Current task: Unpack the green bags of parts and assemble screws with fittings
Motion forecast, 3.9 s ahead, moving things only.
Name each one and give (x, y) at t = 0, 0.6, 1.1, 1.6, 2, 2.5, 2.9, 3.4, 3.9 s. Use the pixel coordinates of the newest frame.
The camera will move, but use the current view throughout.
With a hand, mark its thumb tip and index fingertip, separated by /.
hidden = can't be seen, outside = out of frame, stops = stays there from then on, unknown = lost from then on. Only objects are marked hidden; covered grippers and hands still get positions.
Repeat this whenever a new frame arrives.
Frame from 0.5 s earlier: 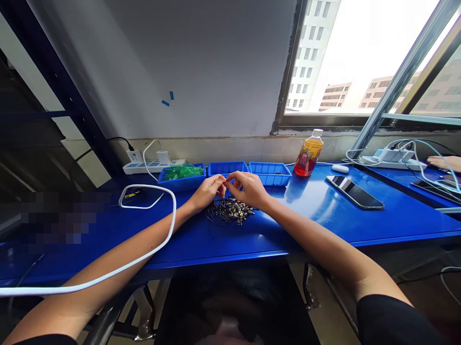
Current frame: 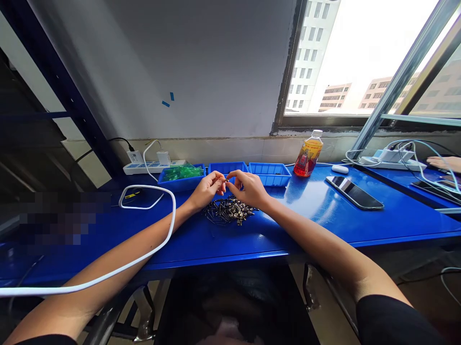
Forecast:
left hand: (229, 177)/(224, 182) (229, 178)/(224, 184) (227, 179)/(224, 188) (227, 175)/(222, 190) (228, 175)/(223, 185) (226, 175)/(222, 186) (227, 176)/(220, 186) stops

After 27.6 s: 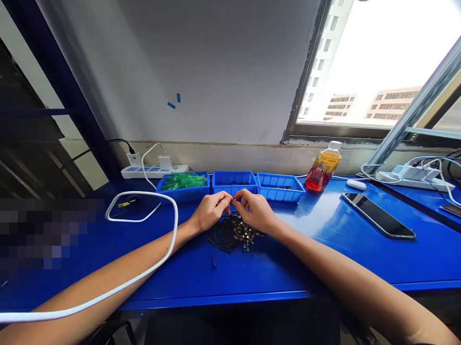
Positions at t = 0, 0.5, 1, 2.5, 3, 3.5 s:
left hand: (231, 199)/(233, 207) (234, 203)/(233, 207) (233, 204)/(232, 208) (234, 214)/(233, 214) stops
right hand: (232, 204)/(232, 202) (232, 203)/(231, 203) (233, 201)/(233, 202) (297, 182)/(293, 186) unknown

